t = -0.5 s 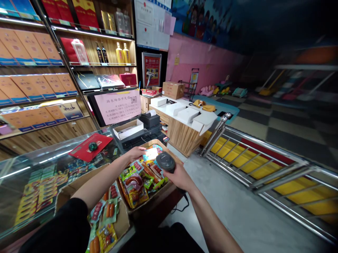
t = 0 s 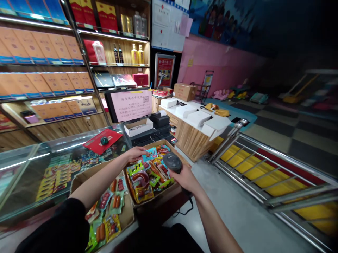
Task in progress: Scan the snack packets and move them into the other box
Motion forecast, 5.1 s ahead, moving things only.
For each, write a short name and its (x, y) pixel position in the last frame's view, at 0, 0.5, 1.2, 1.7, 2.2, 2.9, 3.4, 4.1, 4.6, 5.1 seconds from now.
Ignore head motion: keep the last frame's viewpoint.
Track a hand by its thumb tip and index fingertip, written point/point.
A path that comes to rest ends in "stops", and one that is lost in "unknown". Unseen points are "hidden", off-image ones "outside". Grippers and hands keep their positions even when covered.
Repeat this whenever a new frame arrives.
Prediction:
black barcode scanner: (173, 163) (165, 161) (182, 162) (189, 164) (187, 165) (169, 166) (170, 166) (169, 166) (167, 163) (177, 161)
blue snack packet: (150, 155) (107, 178) hidden hidden hidden hidden hidden hidden hidden hidden
yellow snack packet: hidden hidden hidden hidden hidden (153, 153) (154, 152) (142, 152) hidden hidden
left hand: (151, 154)/(148, 153) (109, 170)/(106, 172) (151, 160)/(148, 160) (170, 161)/(168, 160) unknown
right hand: (168, 170)/(168, 165) (161, 168)/(165, 172) (176, 167)/(179, 168) (183, 169)/(184, 168) (182, 171)/(183, 170) (166, 173)/(165, 171) (166, 173)/(165, 169) (165, 172)/(165, 170) (162, 170)/(167, 175) (172, 166)/(172, 162)

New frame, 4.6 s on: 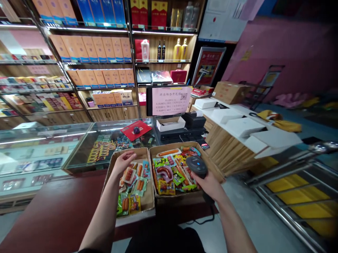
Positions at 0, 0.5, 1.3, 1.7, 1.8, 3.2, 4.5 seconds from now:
black barcode scanner: (197, 167) (211, 169) (214, 170) (202, 169) (200, 168) (193, 164) (218, 170)
blue snack packet: hidden (195, 167) (194, 167) (183, 153) (182, 152) hidden (120, 166)
left hand: (137, 154)/(135, 153) (183, 158)/(182, 156) (194, 169)/(194, 164) (183, 153)/(180, 150) (182, 152)/(178, 149) (133, 156)/(130, 154) (205, 172)/(204, 167)
right hand: (190, 172)/(194, 179) (203, 173)/(204, 168) (207, 174)/(206, 168) (197, 174)/(197, 169) (195, 173)/(194, 169) (188, 170)/(190, 175) (211, 175)/(211, 173)

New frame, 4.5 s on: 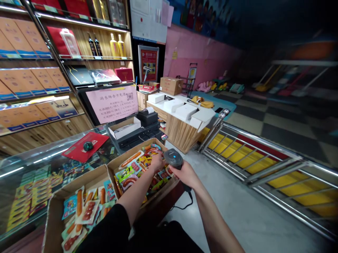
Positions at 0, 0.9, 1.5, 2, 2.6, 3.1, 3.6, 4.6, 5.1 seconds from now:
black barcode scanner: (174, 160) (147, 165) (147, 166) (149, 163) (153, 161) (167, 160) (175, 163) (149, 165) (148, 166)
yellow snack packet: hidden (133, 157) (134, 158) (95, 177) hidden hidden hidden hidden hidden
blue snack packet: hidden (155, 148) (155, 148) (155, 148) (155, 148) (155, 148) (160, 150) (131, 156) (123, 160)
left hand: (167, 163)/(166, 158) (134, 159)/(130, 157) (135, 160)/(132, 157) (96, 177)/(94, 174) (122, 168)/(119, 166) (153, 154)/(153, 151) (158, 150)/(160, 149) (131, 157)/(126, 157) (123, 161)/(118, 161)
right hand: (170, 166)/(170, 164) (144, 174)/(144, 168) (144, 174)/(143, 167) (145, 172)/(146, 168) (149, 169)/(149, 163) (163, 168)/(162, 162) (171, 169)/(171, 162) (146, 174)/(146, 168) (145, 175)/(146, 170)

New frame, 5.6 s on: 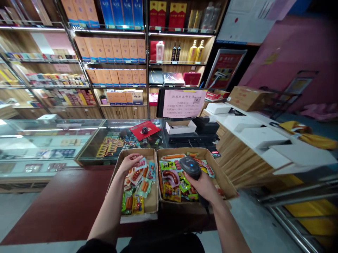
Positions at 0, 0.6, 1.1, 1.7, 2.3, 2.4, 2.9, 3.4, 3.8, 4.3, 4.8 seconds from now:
black barcode scanner: (191, 168) (219, 175) (231, 184) (228, 183) (223, 183) (223, 183) (224, 184) (221, 183) (209, 172) (226, 179) (243, 204)
red snack packet: hidden (196, 157) (198, 162) (196, 158) (200, 161) (200, 161) (199, 161) (191, 158) (134, 163) (129, 167) (129, 167)
left hand: (143, 157)/(141, 155) (189, 160)/(184, 157) (193, 163)/(196, 160) (195, 158)/(193, 158) (197, 158)/(191, 154) (197, 158)/(191, 154) (198, 157)/(192, 154) (191, 154)/(185, 152) (136, 153)/(135, 153) (177, 163)/(175, 160) (204, 171)/(210, 167)
right hand: (186, 173)/(186, 171) (211, 179)/(211, 174) (223, 189)/(223, 187) (221, 187)/(220, 187) (216, 188)/(215, 180) (216, 188)/(216, 178) (215, 189)/(214, 182) (213, 186)/(213, 179) (201, 176)/(201, 173) (217, 183)/(218, 182) (232, 206)/(235, 207)

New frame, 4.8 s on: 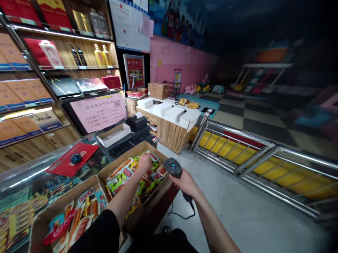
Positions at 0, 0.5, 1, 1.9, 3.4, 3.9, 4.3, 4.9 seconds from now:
black barcode scanner: (173, 168) (170, 170) (153, 175) (155, 172) (163, 165) (164, 167) (162, 167) (158, 168)
blue snack packet: hidden (151, 154) (138, 161) (138, 161) (84, 198) stops
left hand: (150, 161)/(152, 154) (152, 156)/(152, 157) (141, 161)/(136, 160) (140, 161)/(134, 157) (139, 167)/(140, 163) (140, 168)/(140, 168) (141, 158)/(132, 156) (142, 159)/(134, 157)
right hand: (169, 175)/(171, 174) (167, 178)/(167, 176) (151, 182)/(152, 179) (153, 179)/(153, 175) (158, 172)/(161, 171) (159, 175)/(160, 173) unknown

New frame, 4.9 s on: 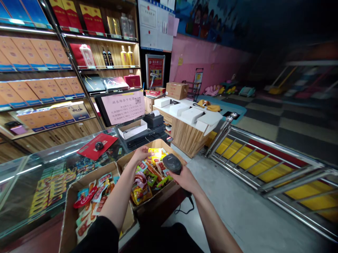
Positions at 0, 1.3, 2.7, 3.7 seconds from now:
left hand: (157, 154)/(149, 151) (114, 170)/(111, 170) (162, 164)/(164, 162) (159, 153)/(154, 150)

